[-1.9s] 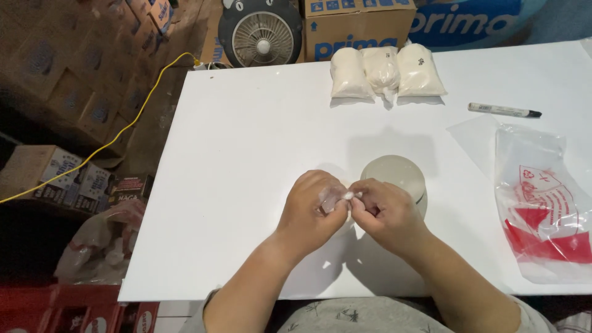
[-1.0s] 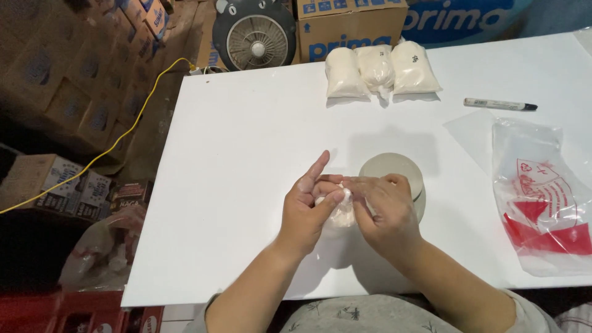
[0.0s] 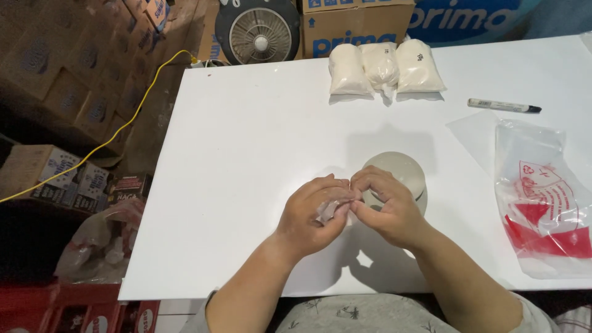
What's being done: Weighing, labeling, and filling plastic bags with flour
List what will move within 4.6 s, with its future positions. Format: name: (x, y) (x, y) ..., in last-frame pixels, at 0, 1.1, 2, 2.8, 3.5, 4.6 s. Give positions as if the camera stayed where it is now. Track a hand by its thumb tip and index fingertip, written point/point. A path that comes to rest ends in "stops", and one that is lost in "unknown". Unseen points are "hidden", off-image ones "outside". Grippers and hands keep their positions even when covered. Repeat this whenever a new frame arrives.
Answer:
knotted bag of flour: (337, 209) (357, 208) (357, 186) (356, 177) (397, 174) (389, 173)
left hand: (348, 204)/(354, 197) (362, 209)/(359, 198) (352, 220)/(347, 192) (338, 171)/(333, 168) (378, 156)/(355, 143) (369, 154)/(357, 136)
right hand: (348, 203)/(355, 203) (368, 184)/(372, 200) (387, 178)/(385, 128) (385, 149)/(378, 153) (442, 140)/(431, 140) (486, 127)/(455, 134)

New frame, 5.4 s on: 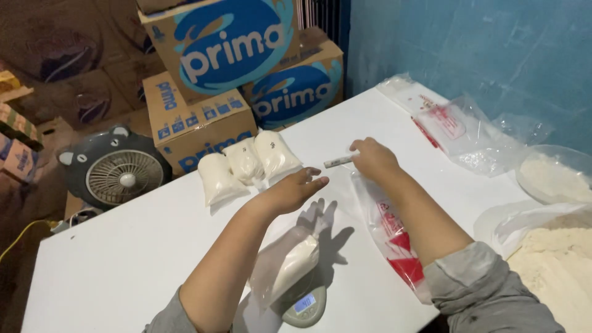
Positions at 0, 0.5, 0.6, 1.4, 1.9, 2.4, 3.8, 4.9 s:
white marker pen: (344, 160) (340, 163) (339, 152) (325, 224) (281, 231) (284, 231) (294, 225) (294, 283)
black marker cap: hidden hidden hidden (268, 300) (295, 303) (294, 304) (286, 305) (272, 303)
left hand: (327, 177)/(317, 175) (338, 148)/(328, 163) (331, 147)/(323, 158) (260, 320)/outside (290, 312)/(282, 288) (292, 311)/(282, 287) (286, 313)/(283, 292) (281, 310)/(274, 291)
right hand: (356, 156)/(353, 149) (351, 164)/(346, 159) (345, 159)/(346, 154) (319, 220)/(308, 228) (265, 243)/(273, 248) (268, 240)/(278, 247) (281, 230)/(289, 241) (278, 276)/(281, 286)

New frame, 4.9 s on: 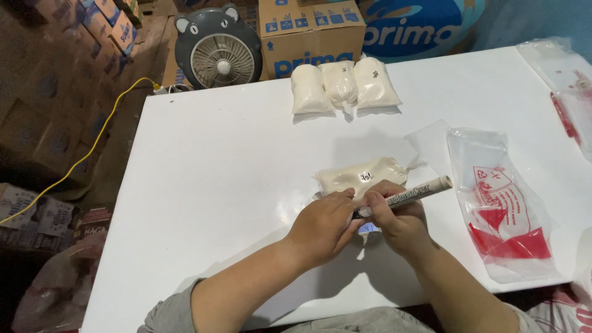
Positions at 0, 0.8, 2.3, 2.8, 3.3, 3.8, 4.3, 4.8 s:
knotted bag of flour: (361, 179) (373, 185) (279, 82) (279, 86) (289, 83) (312, 84) stops
knotted bag of flour: (310, 91) (310, 91) (304, 85) (303, 84) (342, 82) (348, 113) (334, 100) (344, 124)
white marker pen: (405, 197) (469, 153) hidden hidden (413, 181) stops
black marker cap: (356, 214) (445, 189) hidden hidden hidden (427, 208) stops
left hand: (366, 221)/(361, 204) (364, 209)/(344, 158) (289, 98)/(266, 82) (286, 103)/(266, 89) (299, 102)/(275, 84) (304, 105)/(312, 89) (315, 96)/(315, 88) (349, 122)/(339, 111)
right hand: (370, 192)/(366, 204) (443, 150)/(448, 181) (291, 78)/(316, 65) (285, 101)/(313, 66) (346, 73)/(353, 57) (355, 118)/(364, 80) (333, 100)/(348, 72) (338, 127)/(366, 76)

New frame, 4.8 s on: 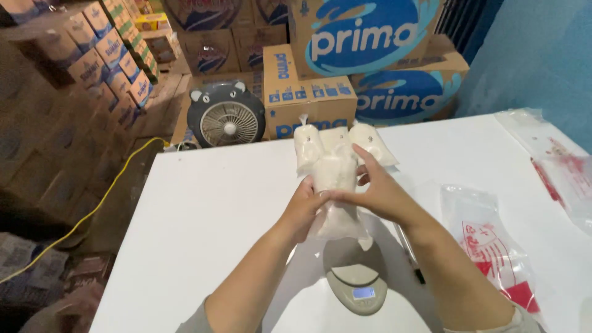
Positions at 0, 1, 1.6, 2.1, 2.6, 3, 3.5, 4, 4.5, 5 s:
knotted bag of flour: (337, 192) (363, 255) (353, 247) stops
white marker pen: (410, 252) (408, 249) (440, 234) (402, 233) (415, 213) (397, 226) (400, 228) (401, 227) (404, 226) (407, 227)
black marker cap: (420, 276) (423, 281) (447, 274) (361, 267) (358, 274) (362, 281) (361, 283) (360, 283) (362, 283) (357, 279)
left hand: (342, 192)/(333, 179) (335, 238)/(316, 219) (332, 240)/(332, 223) (366, 275)/(362, 265) (363, 280)/(359, 271) (362, 285)/(353, 277) (360, 287)/(352, 278) (361, 287)/(353, 279) (360, 287)/(353, 279) (361, 286)/(358, 273)
right hand: (331, 197)/(356, 149) (401, 224)/(405, 234) (438, 250)/(450, 255) (388, 240)/(377, 245) (391, 213)/(392, 219) (373, 230)/(375, 241) (375, 232)/(379, 241) (377, 231)/(382, 239) (380, 231)/(384, 239) (384, 230)/(387, 238)

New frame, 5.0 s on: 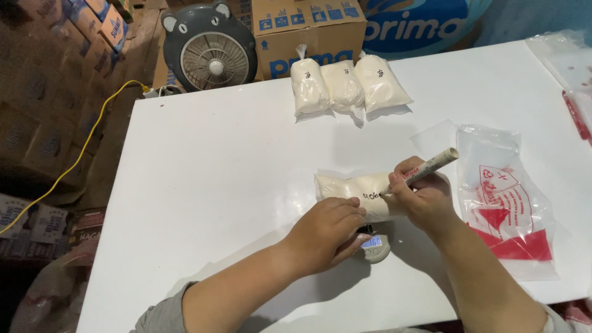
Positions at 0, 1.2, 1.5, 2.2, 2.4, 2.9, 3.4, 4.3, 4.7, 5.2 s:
knotted bag of flour: (357, 193) (357, 193) (368, 199) (357, 145) (354, 80) (336, 68) stops
white marker pen: (421, 172) (457, 170) (424, 183) (419, 195) stops
black marker cap: (364, 229) (402, 201) (426, 215) (415, 223) stops
red-printed plastic bag packet: (505, 199) (505, 199) (505, 199) (505, 199) (505, 199) (505, 199) (535, 203) (505, 178) (504, 172) (477, 201)
clear empty plastic bag: (436, 138) (436, 138) (436, 138) (436, 138) (436, 138) (436, 138) (436, 138) (479, 218) (519, 237) (568, 166)
left hand: (368, 237)/(365, 223) (373, 232)/(364, 201) (352, 213)/(332, 161) (346, 167)/(330, 159) (352, 99)/(331, 102) (337, 96)/(321, 76) (512, 267)/(500, 225) (457, 182)/(451, 182) (456, 188)/(455, 189) (461, 151)/(489, 159)
right hand: (394, 176)/(396, 184) (441, 155)/(418, 185) (406, 188)/(426, 192) (401, 141)/(387, 118) (387, 73)/(376, 46) (359, 76)/(359, 58) (544, 185)/(533, 173) (496, 244)/(492, 234) (583, 216)/(588, 213) outside

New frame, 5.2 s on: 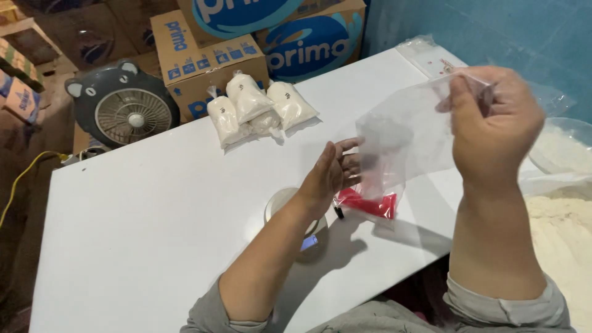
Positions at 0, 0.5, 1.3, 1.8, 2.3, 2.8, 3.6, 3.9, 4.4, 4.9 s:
clear empty plastic bag: (412, 134) (276, 186) (275, 231) (283, 237) (275, 211) (273, 206) (258, 217) (264, 207) (273, 226) (273, 227)
left hand: (331, 141)/(363, 142) (227, 211)/(218, 213) (213, 235)/(231, 220) (238, 262)/(245, 255) (223, 221)/(225, 238) (241, 237)/(242, 235) (221, 238)/(219, 232) (240, 242)/(247, 232) (233, 239)/(229, 231) (249, 259)/(252, 227)
right hand: (456, 75)/(455, 87) (312, 125)/(307, 144) (277, 166)/(281, 179) (283, 158)/(290, 172) (231, 272)/(240, 238) (246, 235)/(246, 229) (247, 235)/(247, 234) (261, 220)/(258, 214) (260, 220)/(254, 221) (268, 213)/(262, 209)

